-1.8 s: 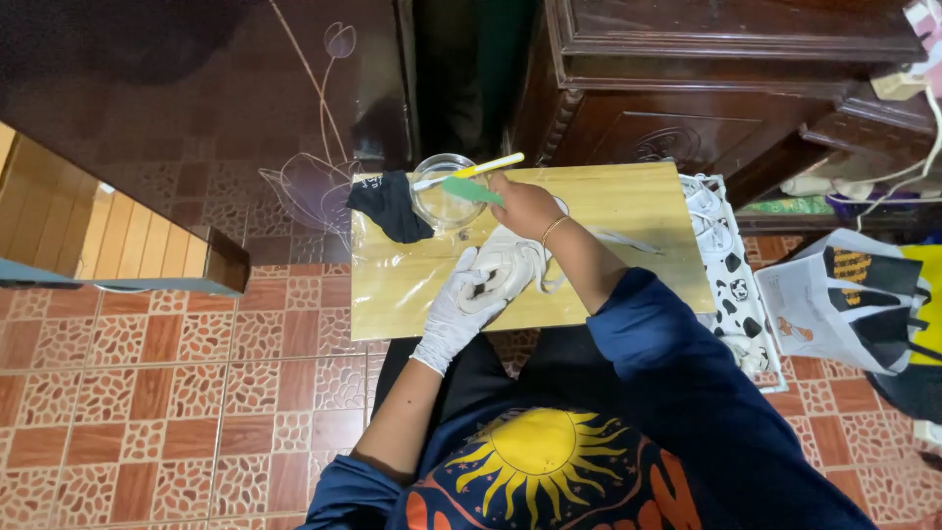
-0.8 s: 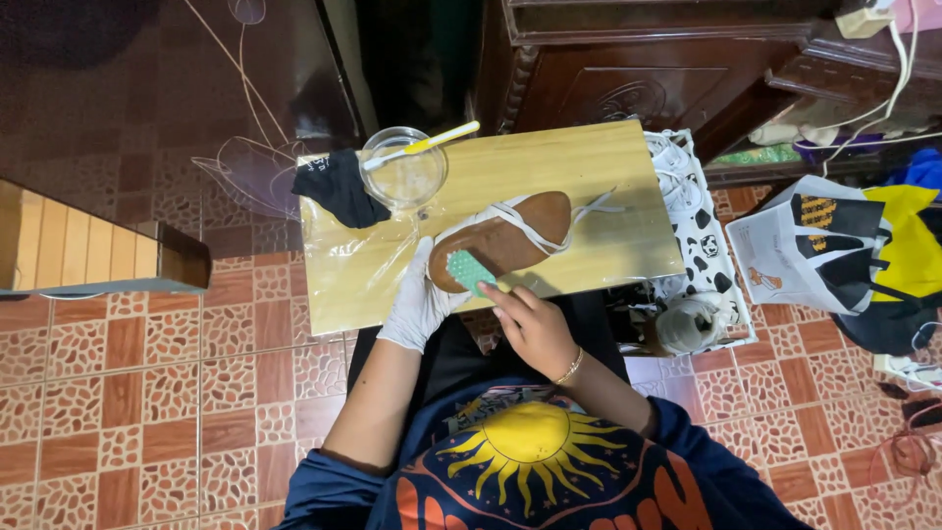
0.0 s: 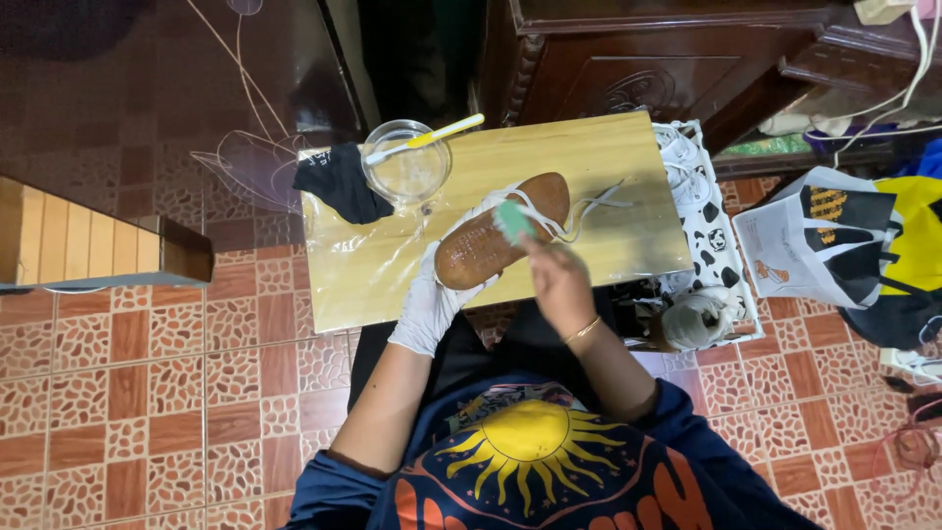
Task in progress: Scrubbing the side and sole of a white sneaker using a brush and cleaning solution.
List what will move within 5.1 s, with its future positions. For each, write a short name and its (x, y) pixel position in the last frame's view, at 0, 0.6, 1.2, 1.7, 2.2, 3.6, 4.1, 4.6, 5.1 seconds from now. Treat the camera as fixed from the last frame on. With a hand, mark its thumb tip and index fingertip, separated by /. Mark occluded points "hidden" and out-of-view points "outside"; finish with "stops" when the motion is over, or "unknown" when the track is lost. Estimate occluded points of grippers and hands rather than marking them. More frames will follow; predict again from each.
white sneaker with brown sole: (502, 231) (500, 225) (503, 226) (503, 224) (501, 223) stops
green scrub brush: (515, 225) (512, 225) (479, 252) (468, 261) (464, 264) (492, 247) (477, 245) (496, 231) (433, 244)
left hand: (437, 226)/(463, 232) (436, 228)/(462, 234) (440, 228)/(464, 234) (436, 236)/(457, 239) (430, 236)/(459, 242) (420, 237)/(461, 240) (424, 233)/(460, 240) stops
right hand: (536, 258)/(520, 240) (530, 260)/(516, 237) (499, 289)/(489, 278) (490, 300)/(482, 291) (491, 301)/(474, 287) (509, 280)/(501, 264) (499, 278)/(489, 263) (516, 263)/(505, 234) (451, 244)/(455, 232)

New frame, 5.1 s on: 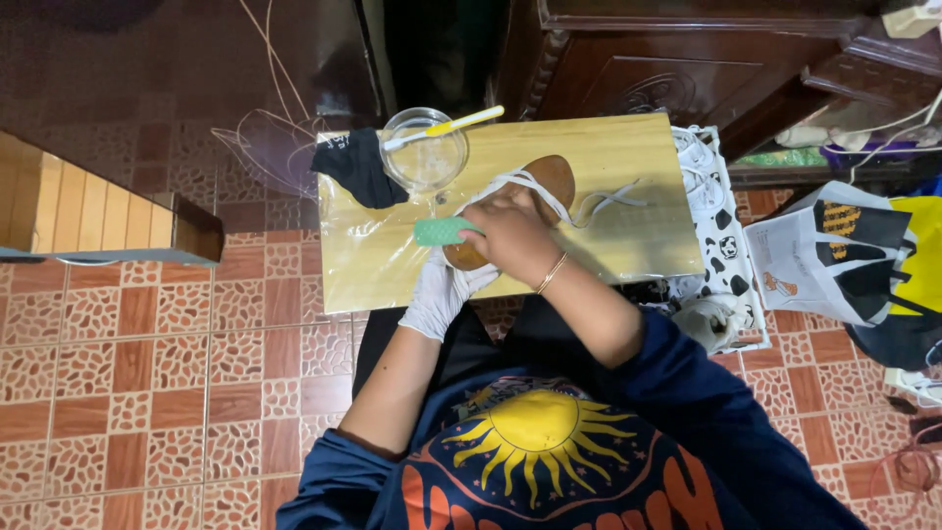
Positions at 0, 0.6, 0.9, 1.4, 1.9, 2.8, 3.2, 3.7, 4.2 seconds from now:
white sneaker with brown sole: (512, 208) (510, 212) (511, 209) (512, 208) (518, 208) (524, 206) (524, 205) (525, 205) (528, 196)
green scrub brush: (446, 231) (538, 261) (484, 266) (486, 256) (489, 243) (487, 244) (494, 225) (497, 216) (493, 205)
left hand: (440, 216)/(474, 226) (437, 222)/(469, 231) (444, 218)/(472, 225) (438, 217)/(473, 230) (449, 219)/(470, 230) (507, 265)/(474, 203) (508, 250)/(463, 195) (514, 267)/(481, 199) (484, 182)/(493, 180)
right hand: (464, 232)/(469, 221) (547, 267)/(557, 265) (497, 274)/(509, 264) (501, 272)/(508, 258) (511, 269)/(494, 240) (502, 271)/(488, 242) (510, 251)/(498, 219) (512, 242)/(501, 211) (507, 231)/(496, 200)

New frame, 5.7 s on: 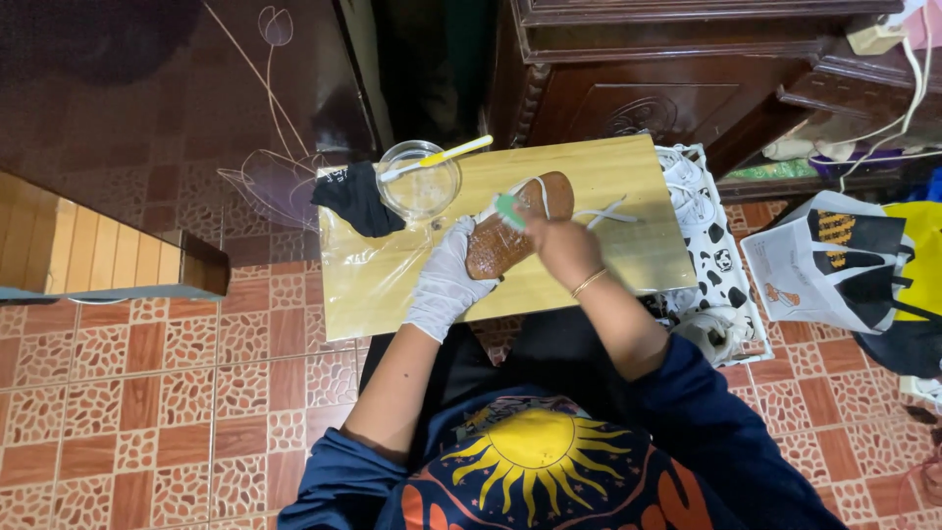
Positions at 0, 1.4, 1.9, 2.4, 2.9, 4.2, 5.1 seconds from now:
white sneaker with brown sole: (518, 225) (518, 223) (513, 216) (514, 217) (507, 232) (496, 242) (496, 244)
green scrub brush: (511, 212) (427, 180) (501, 259) (515, 244) (561, 220) (522, 212) (547, 190)
left hand: (473, 215)/(486, 227) (500, 280)/(481, 236) (501, 243)/(491, 229) (510, 265)/(483, 231) (490, 289)/(457, 227) (503, 276)/(485, 218) (505, 279)/(485, 219)
right hand: (530, 233)/(522, 222) (457, 189)/(437, 183) (512, 283)/(501, 252) (533, 271)/(521, 246) (571, 247)/(567, 216) (535, 236)/(527, 212) (559, 204)/(551, 183)

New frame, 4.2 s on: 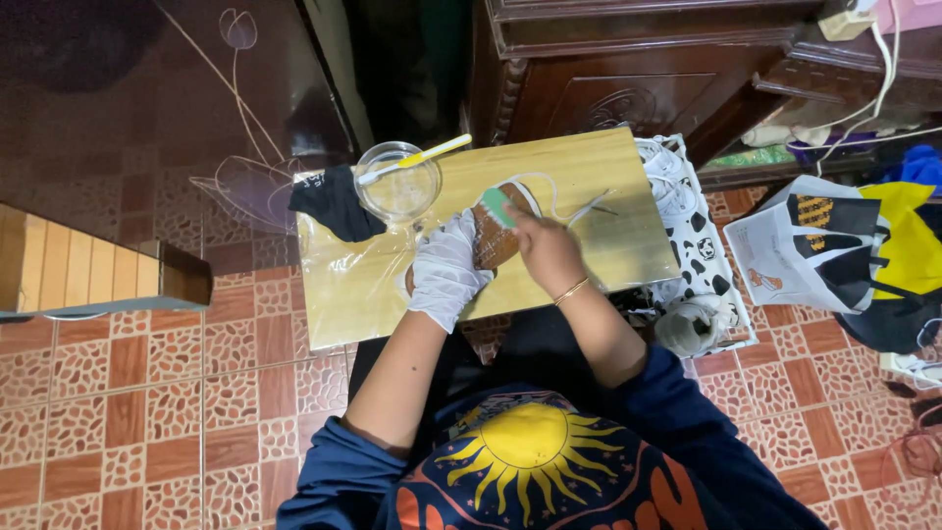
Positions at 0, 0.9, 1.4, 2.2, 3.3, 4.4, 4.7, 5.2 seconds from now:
green scrub brush: (500, 209) (525, 185) (538, 192) (520, 210) (536, 199) (532, 219) stops
right hand: (515, 232)/(506, 209) (538, 200)/(529, 179) (550, 210)/(540, 189) (538, 237)/(527, 212) (553, 217)/(541, 194) (549, 246)/(540, 221) (551, 238)/(545, 214) (548, 242)/(544, 212)

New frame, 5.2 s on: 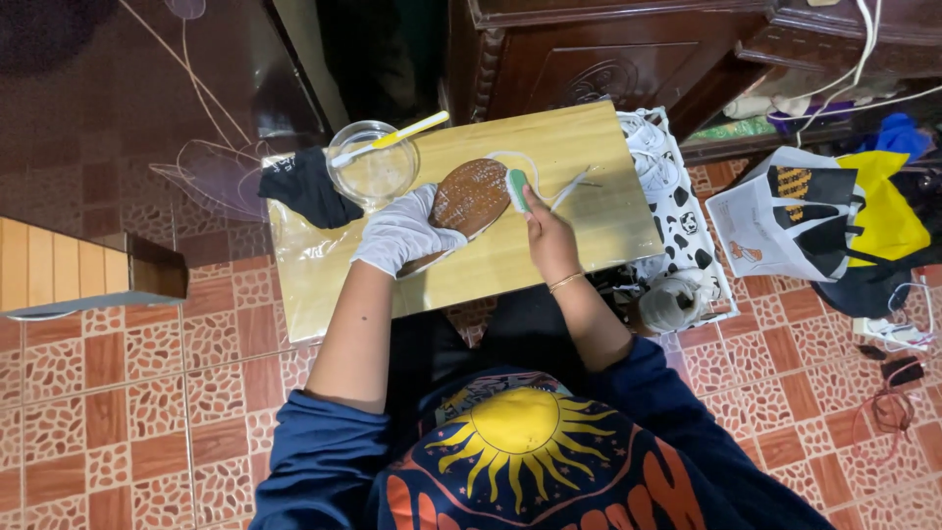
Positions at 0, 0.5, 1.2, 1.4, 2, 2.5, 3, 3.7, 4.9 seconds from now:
white sneaker with brown sole: (450, 215) (446, 223) (449, 222) (450, 223) (459, 235) (452, 250) (453, 249) (470, 211) (478, 223)
green scrub brush: (518, 191) (519, 203) (508, 202) (495, 221) (523, 202) (505, 194) (508, 198) (475, 219) (503, 202)
left hand: (467, 243)/(448, 197) (457, 252)/(447, 206) (452, 250)/(442, 210) (454, 251)/(443, 211) (476, 269)/(457, 211) (458, 247)/(465, 219) (460, 250)/(464, 217) (447, 271)/(425, 220) (436, 256)/(439, 240)
right hand: (531, 219)/(526, 188) (532, 228)/(526, 197) (525, 229)/(515, 203) (514, 242)/(503, 218) (536, 226)/(529, 200) (527, 213)/(513, 186) (528, 221)/(515, 192) (500, 245)/(484, 214) (518, 207)/(520, 211)

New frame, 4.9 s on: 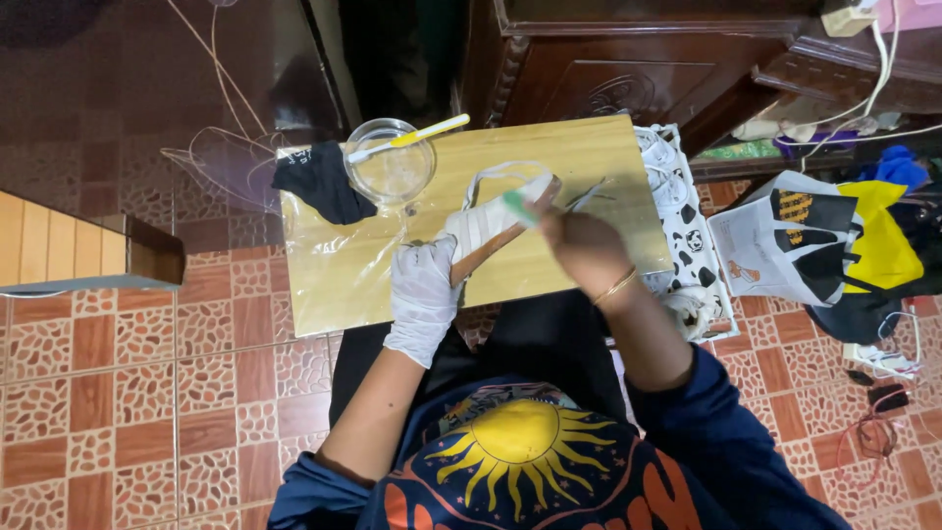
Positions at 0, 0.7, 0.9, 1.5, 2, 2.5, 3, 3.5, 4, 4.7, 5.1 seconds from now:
white sneaker with brown sole: (490, 228) (488, 228) (490, 225) (487, 222) (483, 223) (489, 228) (489, 224) (482, 218) (497, 251) (485, 236) (482, 241)
green scrub brush: (521, 209) (550, 179) (490, 230) (487, 233) (474, 231) (514, 220) (490, 220) (469, 249) (450, 313) (446, 258) (569, 189)
left hand: (446, 259)/(450, 243) (452, 269)/(454, 240) (454, 268)/(452, 234) (463, 275)/(447, 230) (459, 277)/(438, 236) (465, 270)/(446, 237) (466, 282)/(433, 234) (464, 283)/(434, 229) (443, 236)/(470, 253) (421, 231)/(444, 248) (420, 229)/(444, 249)
right hand: (537, 215)/(535, 219) (569, 201)/(559, 181) (511, 257)/(509, 244) (505, 260)/(492, 232) (500, 260)/(481, 230) (540, 243)/(532, 227) (515, 246)/(501, 217) (491, 275)/(476, 248) (481, 324)/(455, 309) (475, 282)/(457, 261) (582, 209)/(569, 185)

